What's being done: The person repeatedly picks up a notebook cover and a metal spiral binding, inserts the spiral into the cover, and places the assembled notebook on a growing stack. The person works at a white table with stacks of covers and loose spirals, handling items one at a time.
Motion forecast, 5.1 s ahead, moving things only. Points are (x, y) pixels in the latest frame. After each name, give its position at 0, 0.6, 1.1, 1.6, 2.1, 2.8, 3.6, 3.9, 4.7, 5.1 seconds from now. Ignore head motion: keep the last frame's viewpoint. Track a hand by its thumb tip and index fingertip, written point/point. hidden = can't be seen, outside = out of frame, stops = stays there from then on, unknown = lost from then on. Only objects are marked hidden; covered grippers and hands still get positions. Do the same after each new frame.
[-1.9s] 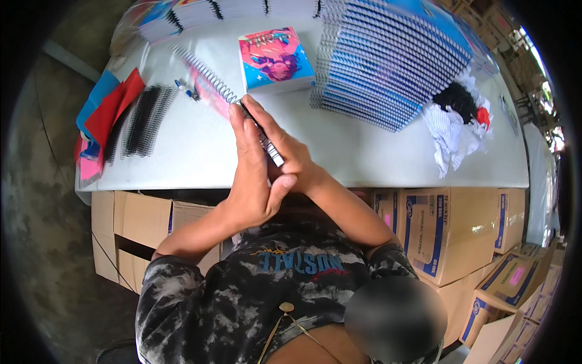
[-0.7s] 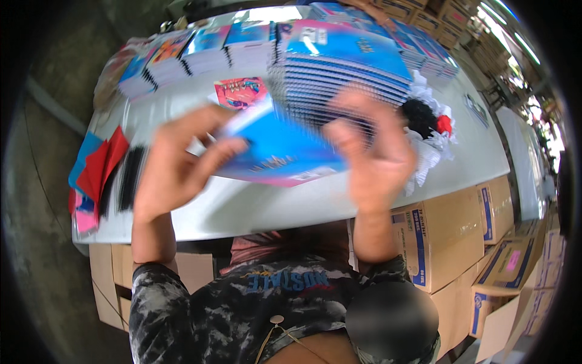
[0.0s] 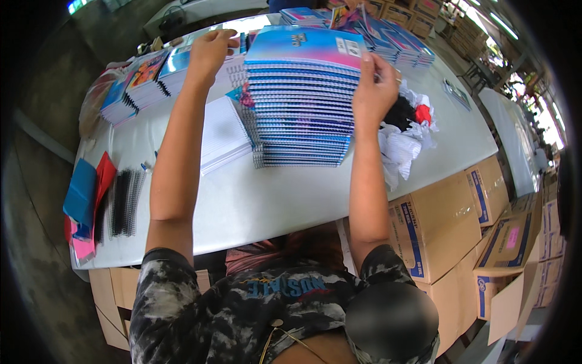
pink and blue spiral notebook: (223, 134) (216, 129) (209, 129) (216, 127) (205, 122) (220, 179) (243, 183) (239, 181) stops
blue-handled pliers: (148, 167) (148, 167) (148, 167) (148, 167) (148, 167) (152, 164) (199, 136) stops
left hand: (230, 31)/(235, 32) (232, 98)/(217, 90) (226, 89)/(223, 65) (246, 86)/(257, 78) (231, 157)/(214, 133) (156, 167)/(146, 164) (212, 189)/(210, 176) (216, 193)/(216, 184) (144, 194)/(134, 195) (126, 186)/(121, 187)
right hand: (363, 58)/(371, 57) (234, 185)/(247, 151) (223, 176)/(219, 154) (224, 175)/(218, 152) (236, 172)/(234, 164) (248, 185)/(250, 178) (266, 183)/(267, 173) (260, 187)/(261, 176) (266, 173)/(261, 163) (267, 175)/(263, 161)

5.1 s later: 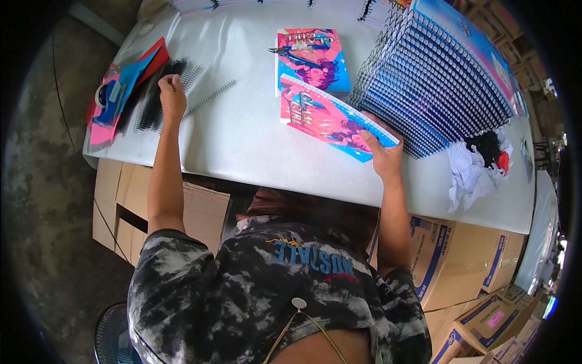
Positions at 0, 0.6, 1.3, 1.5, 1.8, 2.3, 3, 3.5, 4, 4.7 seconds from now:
pink and blue spiral notebook: (332, 120) (337, 119) (335, 118) (336, 118) (336, 122) (335, 124) (326, 131) (323, 138) (307, 153) (317, 136)
black spiral coil: (175, 80) (174, 65) (268, 84) (270, 84) (270, 75) (260, 76) (274, 83) (250, 80) (257, 109) (257, 79)
black spiral coil: (211, 96) (211, 96) (211, 96) (211, 96) (211, 96) (211, 96) (211, 96) (211, 96) (211, 96) (187, 92)
left hand: (180, 74)/(173, 74) (174, 53)/(169, 48) (277, 81)/(273, 96) (272, 78)/(269, 93) (276, 73)/(275, 75) (282, 89)/(289, 72) (273, 93)/(281, 77) (283, 169)/(292, 125) (277, 137)/(252, 77) (227, 99)/(222, 77)
right hand: (361, 133)/(362, 115) (365, 134)/(367, 116) (363, 133)/(365, 117) (364, 134)/(364, 118) (365, 137)/(363, 122) (360, 139)/(360, 124) (353, 149)/(351, 133) (347, 154)/(345, 136) (327, 173)/(327, 149) (347, 159)/(346, 140)

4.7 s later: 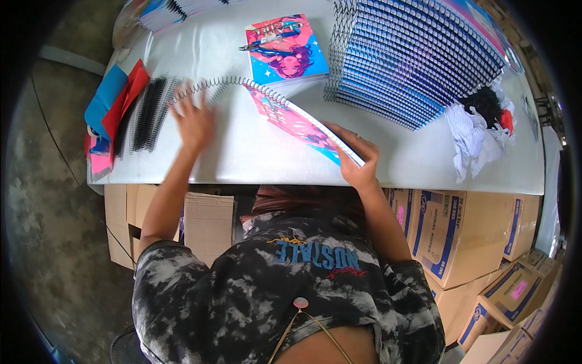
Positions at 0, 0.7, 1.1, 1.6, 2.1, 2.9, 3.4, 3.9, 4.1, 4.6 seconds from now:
pink and blue spiral notebook: (300, 126) (291, 130) (286, 136) (268, 119) (278, 146) (281, 105) hidden outside stops
black spiral coil: (227, 82) (238, 94) (231, 104) (247, 102) (211, 110) (306, 78) (466, 23) (435, 10) stops
left hand: (211, 105)/(200, 86) (290, 180)/(281, 123) (296, 195)/(295, 155) (302, 198)/(303, 142) (308, 180)/(293, 115) (267, 81)/(275, 68) outside outside outside (281, 78)/(284, 53)
right hand: (337, 143)/(330, 124) (308, 153)/(304, 132) (304, 144)/(295, 123) (292, 149)/(287, 124) (276, 159)/(272, 132) (292, 92)/(305, 77) unknown

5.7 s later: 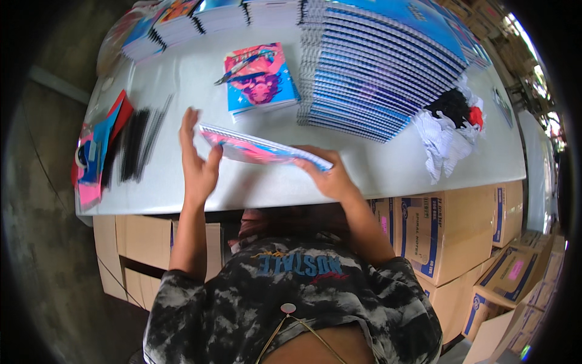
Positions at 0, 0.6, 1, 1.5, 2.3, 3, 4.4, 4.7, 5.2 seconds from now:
pink and blue spiral notebook: (264, 148) (273, 144) (281, 133) (280, 139) (277, 150) (250, 171) (267, 169) (260, 164) (254, 137)
black spiral coil: (157, 132) (152, 129) (205, 111) (207, 115) (216, 126) (165, 128) (227, 144) (237, 146) (235, 120)
left hand: (220, 143)/(202, 113) (165, 109)/(161, 105) (201, 112)/(205, 123) (212, 108)/(216, 114) (212, 135)/(215, 120) (220, 152)/(165, 118) (286, 210)/(271, 156) (279, 193)/(260, 141) (288, 216)/(262, 167)
right hand: (297, 162)/(290, 152) (307, 149)/(301, 136) (312, 139)/(309, 124) (312, 144)/(307, 131) (302, 160)/(293, 143) (279, 187)/(271, 171) (280, 175)/(269, 158) (270, 174)/(261, 155) (263, 164)/(262, 130)

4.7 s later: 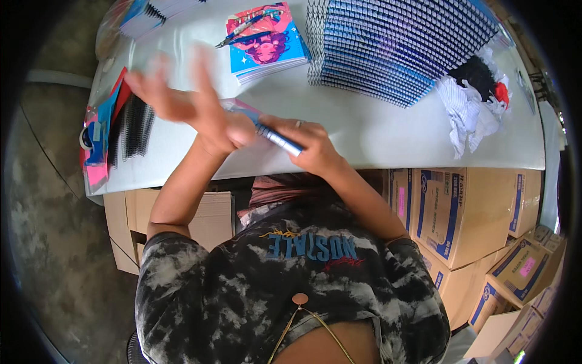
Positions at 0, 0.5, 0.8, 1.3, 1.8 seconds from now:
pink and blue spiral notebook: (266, 130) (256, 100) (225, 141) (253, 130) outside
black spiral coil: (238, 111) (234, 83) (209, 106) (269, 95) hidden
left hand: (287, 162)/(263, 104) (297, 187)/(266, 132) (186, 123)/(190, 106) (227, 99)/(223, 87) unknown
right hand: (277, 141)/(265, 119) (267, 129)/(264, 92) (229, 125)/(219, 90) (248, 107)/(258, 89) unknown

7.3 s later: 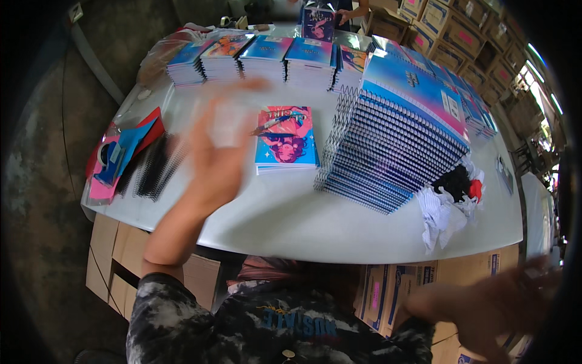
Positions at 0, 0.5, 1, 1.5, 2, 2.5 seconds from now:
pink and blue spiral notebook: (286, 136) (280, 133) (290, 209) (301, 203) (303, 198) (301, 196)
black spiral coil: hidden hidden hidden (165, 165) (160, 159) (242, 171)
left hand: (275, 139)/(264, 91) (267, 145)/(269, 136) (281, 230)/(270, 192) (222, 173)/(223, 161) (162, 153)/(157, 152) (244, 168)/(240, 180)

